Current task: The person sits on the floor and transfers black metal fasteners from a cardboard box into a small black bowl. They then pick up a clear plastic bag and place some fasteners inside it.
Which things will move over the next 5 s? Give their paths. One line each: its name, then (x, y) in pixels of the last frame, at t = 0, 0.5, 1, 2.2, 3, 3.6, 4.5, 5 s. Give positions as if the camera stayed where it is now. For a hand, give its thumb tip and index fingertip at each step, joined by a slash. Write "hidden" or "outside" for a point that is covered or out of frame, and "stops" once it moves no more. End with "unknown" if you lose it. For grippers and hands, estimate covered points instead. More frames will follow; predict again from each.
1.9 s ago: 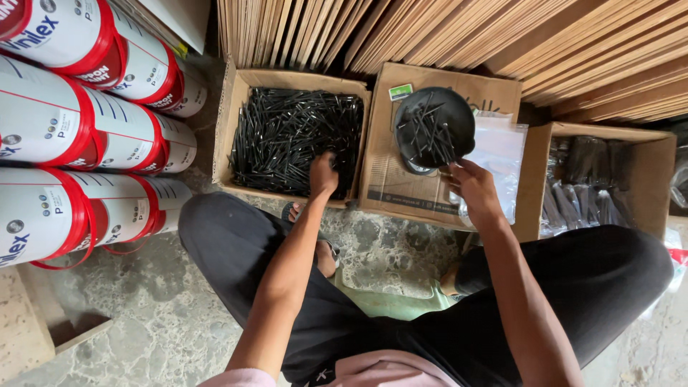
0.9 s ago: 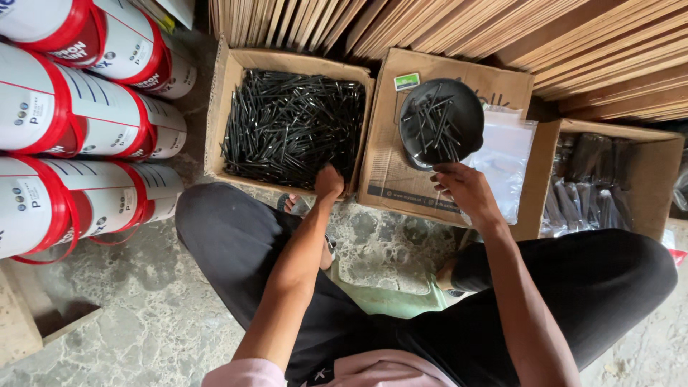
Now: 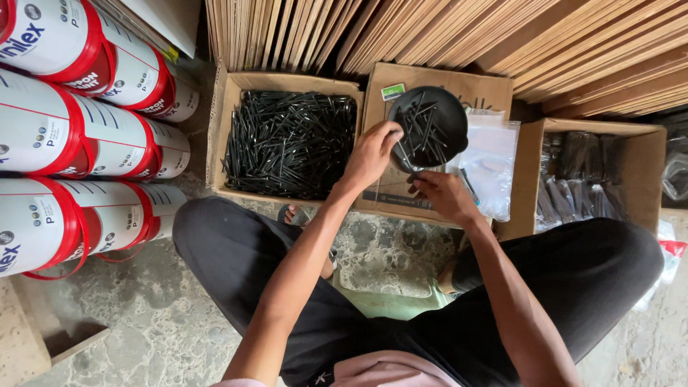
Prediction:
left hand: (402, 134)/(404, 131) (331, 195)/(329, 191) (335, 189)/(327, 170) (420, 143)/(426, 129) (339, 198)/(331, 189) (324, 189)/(322, 188) (403, 141)/(404, 132) (406, 161)/(403, 141)
right hand: (416, 184)/(408, 180) (426, 168)/(437, 153) (418, 167)/(415, 161) (421, 174)/(415, 157) (416, 176)/(413, 168) (415, 176)/(411, 169) (419, 159)/(411, 165) (433, 157)/(431, 160)

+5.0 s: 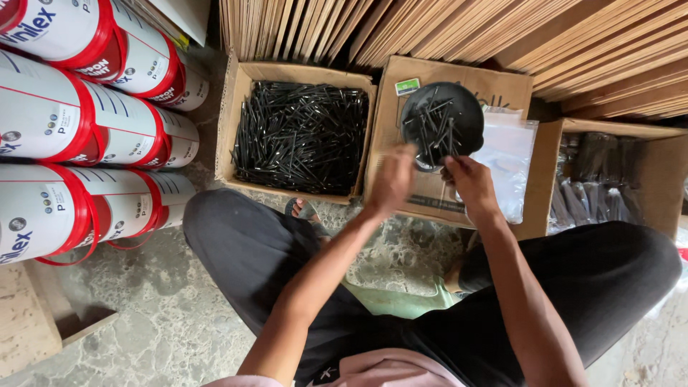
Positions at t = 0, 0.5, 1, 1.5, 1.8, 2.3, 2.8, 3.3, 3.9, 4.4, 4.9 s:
left hand: (420, 164)/(419, 143) (340, 177)/(336, 165) (338, 171)/(331, 150) (416, 179)/(413, 148) (406, 161)/(411, 150) (369, 153)/(383, 136) (321, 187)/(324, 185) (320, 180)/(319, 181) (382, 154)/(386, 142) (386, 155)/(385, 140) (324, 181)/(328, 178)
right hand: (448, 160)/(446, 164) (432, 171)/(431, 164) (426, 176)/(425, 169) (416, 199)/(421, 165) (409, 202)/(411, 190) (430, 178)/(428, 179) (429, 183)/(427, 174) (425, 184)/(424, 176) (422, 187)/(421, 179) (418, 191)/(417, 186) (432, 180)/(437, 162)

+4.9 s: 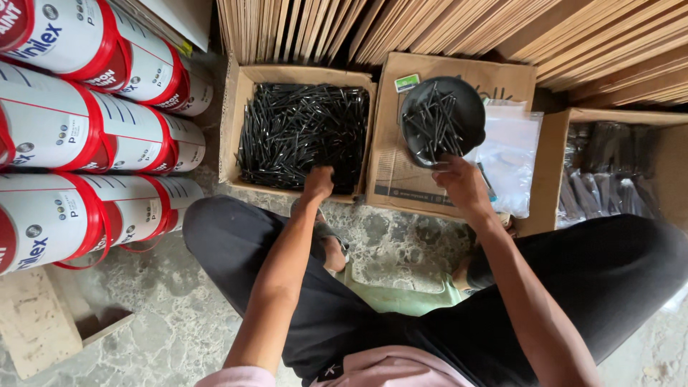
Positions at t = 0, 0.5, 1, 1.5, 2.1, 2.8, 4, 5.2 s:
left hand: (328, 180)/(332, 177) (327, 183)/(325, 181) (333, 170)/(336, 172) (407, 155)/(405, 158) (419, 174)/(423, 175) (329, 184)/(332, 185) (361, 160)/(367, 146) (375, 142)/(374, 143)
right hand: (433, 175)/(438, 157) (421, 181)/(417, 173) (422, 182)/(419, 172) (421, 182)/(415, 173) (443, 164)/(440, 166) (429, 175)/(427, 163) (462, 158)/(461, 146) (462, 158)/(467, 139)

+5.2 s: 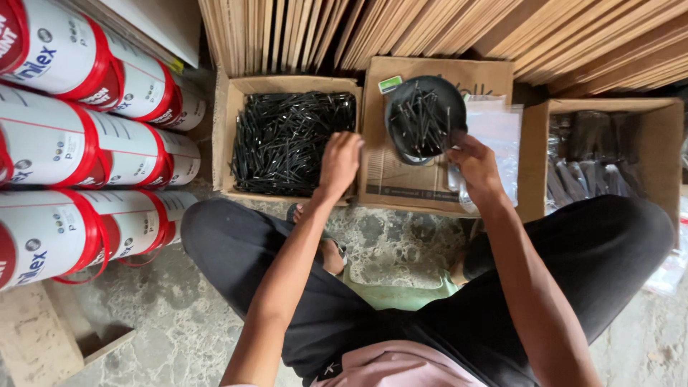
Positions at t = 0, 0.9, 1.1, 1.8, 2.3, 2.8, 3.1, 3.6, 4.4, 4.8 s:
left hand: (362, 143)/(362, 144) (317, 188)/(317, 188) (315, 190)/(314, 187) (381, 169)/(391, 163) (414, 180)/(409, 163) (375, 159)/(390, 132) (339, 159)/(343, 147) (314, 185)/(319, 181) (323, 188)/(319, 188) (309, 185)/(308, 186)
right hand: (446, 153)/(450, 135) (422, 164)/(418, 155) (422, 166)/(417, 157) (424, 169)/(419, 161) (431, 178)/(425, 184) (449, 154)/(447, 149) (444, 161)/(443, 154) (426, 162)/(422, 154) (419, 159)/(415, 153) (419, 162)/(416, 155)

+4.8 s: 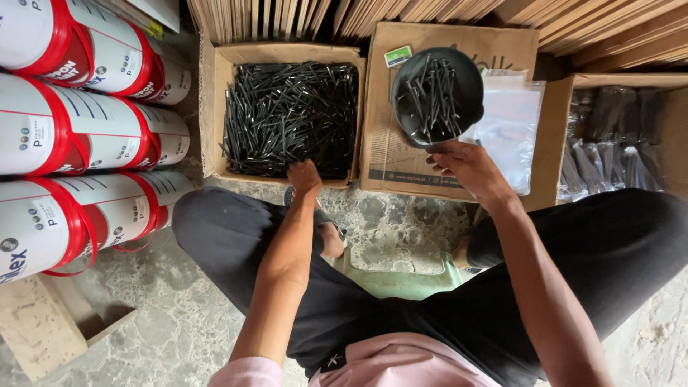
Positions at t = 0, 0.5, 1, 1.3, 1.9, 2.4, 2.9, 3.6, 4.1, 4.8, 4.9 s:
left hand: (309, 168)/(308, 169) (312, 169)/(310, 173) (304, 161)/(303, 162) (311, 143)/(308, 142) (398, 140)/(405, 140) (399, 135)/(397, 116) (332, 137)/(331, 133) (324, 172)/(321, 170) (377, 121)/(378, 119) (494, 175)/(504, 151) (491, 176)/(503, 152)
right hand: (434, 156)/(431, 147) (448, 141)/(442, 139) (451, 141)/(445, 140) (456, 143)/(451, 140) (445, 178)/(434, 151) (454, 150)/(454, 148) (469, 149)/(475, 128) (430, 158)/(426, 148) (505, 145)/(503, 136) (514, 147)/(520, 131) (513, 149)/(519, 134)

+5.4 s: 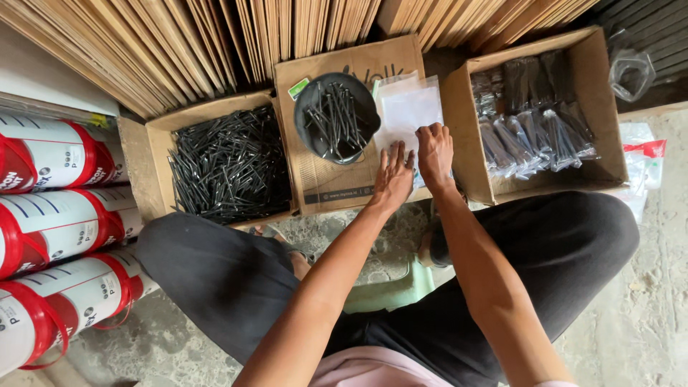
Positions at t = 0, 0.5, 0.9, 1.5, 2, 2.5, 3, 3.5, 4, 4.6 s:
clear plastic bag: (413, 120) (413, 121) (411, 119) (413, 142) (336, 197) (324, 213) (328, 214) (330, 216) (342, 223) (325, 206)
left hand: (414, 172)/(412, 154) (414, 170)/(412, 151) (414, 169)/(411, 150) (415, 179)/(424, 148) (316, 188)/(317, 187) (321, 213)/(315, 216) (319, 203)/(317, 206) (321, 205)/(319, 210) (324, 209)/(324, 219) (330, 204)/(320, 200)
right hand: (416, 134)/(420, 137) (414, 134)/(418, 138) (415, 129)/(420, 132) (448, 124)/(443, 135) (358, 183)/(368, 176) (337, 212)/(335, 208) (340, 210)/(340, 208) (343, 206)/(345, 215) (348, 220)/(360, 218) (336, 199)/(339, 195)

